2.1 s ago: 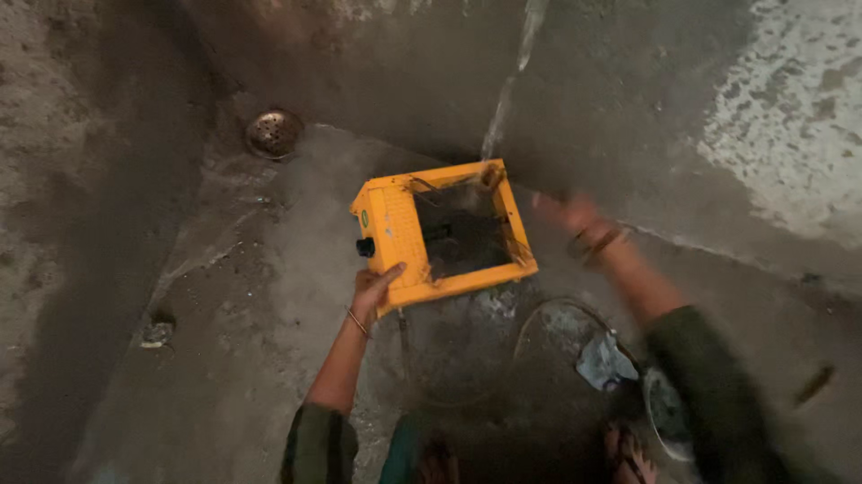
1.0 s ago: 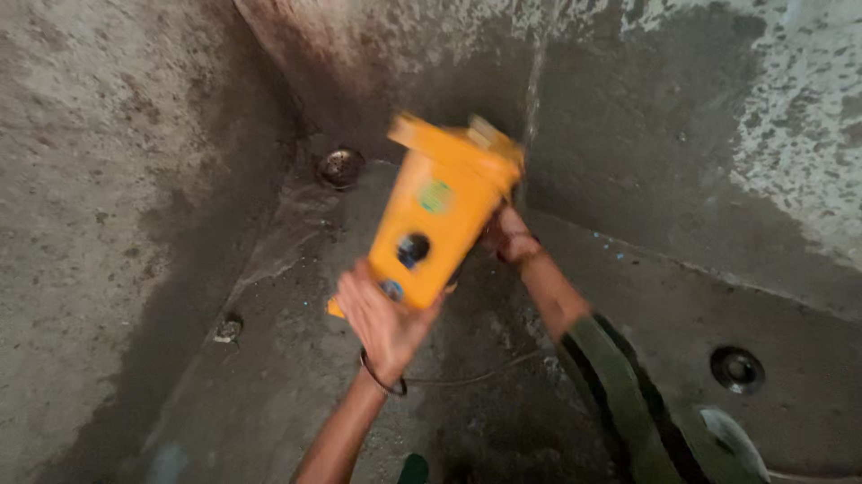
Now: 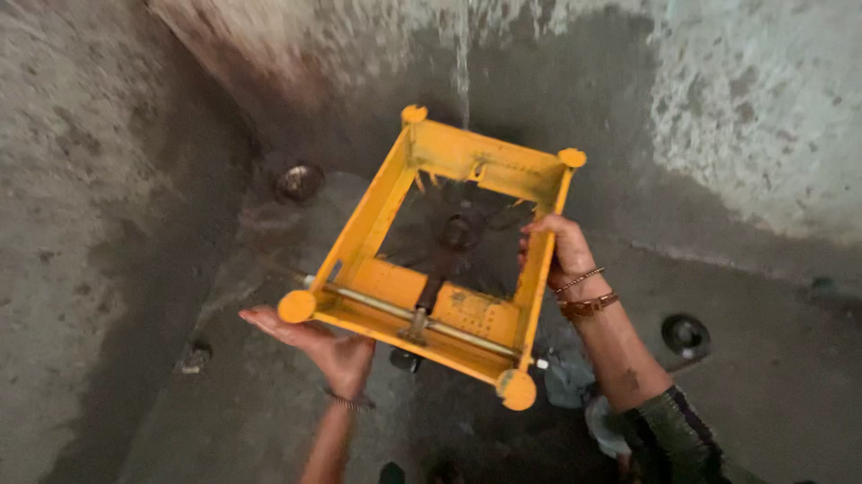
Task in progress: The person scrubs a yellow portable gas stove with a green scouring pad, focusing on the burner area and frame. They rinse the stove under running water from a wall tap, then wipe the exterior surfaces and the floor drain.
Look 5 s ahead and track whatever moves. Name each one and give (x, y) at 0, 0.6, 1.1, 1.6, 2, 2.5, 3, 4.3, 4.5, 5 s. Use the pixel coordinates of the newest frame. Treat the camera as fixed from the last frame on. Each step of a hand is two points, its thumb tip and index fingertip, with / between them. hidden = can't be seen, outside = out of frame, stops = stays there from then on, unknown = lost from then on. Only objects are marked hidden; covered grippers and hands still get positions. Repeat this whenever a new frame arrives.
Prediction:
yellow portable gas stove: (442, 255) (420, 240) (471, 252) (563, 251) (495, 242) (447, 207) (420, 196) (434, 219) (398, 262) (379, 265)
left hand: (361, 320)/(269, 316) (329, 339)/(327, 303) (336, 315)/(370, 289) (378, 254)/(436, 240) (384, 276)/(404, 257) (387, 295)/(368, 246) (377, 289)/(348, 248) (400, 256)/(426, 248) (393, 253)/(410, 254) (370, 237)/(382, 222)
right hand: (535, 222)/(527, 228) (489, 187)/(490, 186) (558, 197)/(551, 211) (660, 248)/(673, 237) (579, 253)/(638, 173) (539, 121)/(527, 78) (506, 62)/(473, 43) (411, 153)/(421, 153) (406, 162)/(410, 171) (417, 235)/(430, 220)

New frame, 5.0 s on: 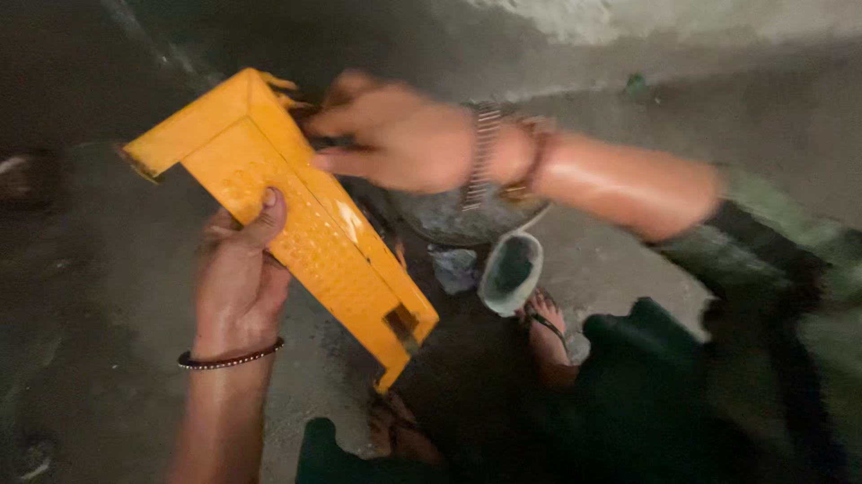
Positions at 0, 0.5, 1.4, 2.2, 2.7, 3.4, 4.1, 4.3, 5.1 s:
yellow portable gas stove: (307, 226) (319, 245) (347, 201) (335, 205) (325, 215) (326, 220) (334, 211) (327, 220) (325, 227)
round dark metal burner ring: (580, 180) (580, 180) (460, 68) outside outside outside outside outside outside
white plastic tub with green scouring pad: (512, 273) (595, 263) hidden (725, 56) stops
left hand: (276, 197)/(280, 175) (296, 186)/(291, 175) (330, 190)/(321, 191) (322, 188)/(311, 197) (315, 198)/(302, 204) (315, 196)/(306, 207) (321, 186)/(313, 188) (311, 205)/(306, 215) (319, 215)/(312, 221)
right hand: (335, 165)/(338, 144) (616, 232)/(600, 209) (437, 87)/(438, 97) (369, 1)/outside outside outside outside outside outside

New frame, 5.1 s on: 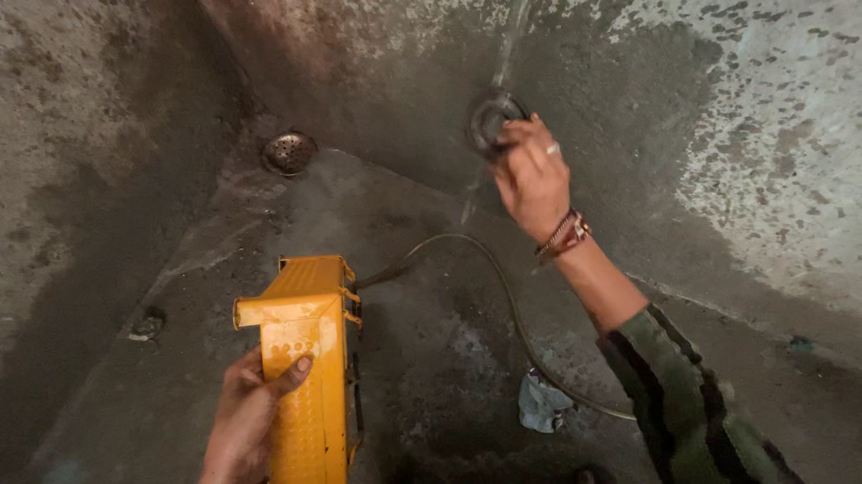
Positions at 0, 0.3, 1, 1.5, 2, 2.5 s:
yellow portable gas stove: (307, 370) (305, 369) (308, 383) (307, 382) (326, 363) hidden
round dark metal burner ring: (497, 125) (515, 120) (458, 153) (486, 136) outside hidden
right hand: (494, 161)/(507, 160) (506, 143)/(503, 133) (462, 125)/(463, 125) (477, 92)/(480, 97) outside unknown

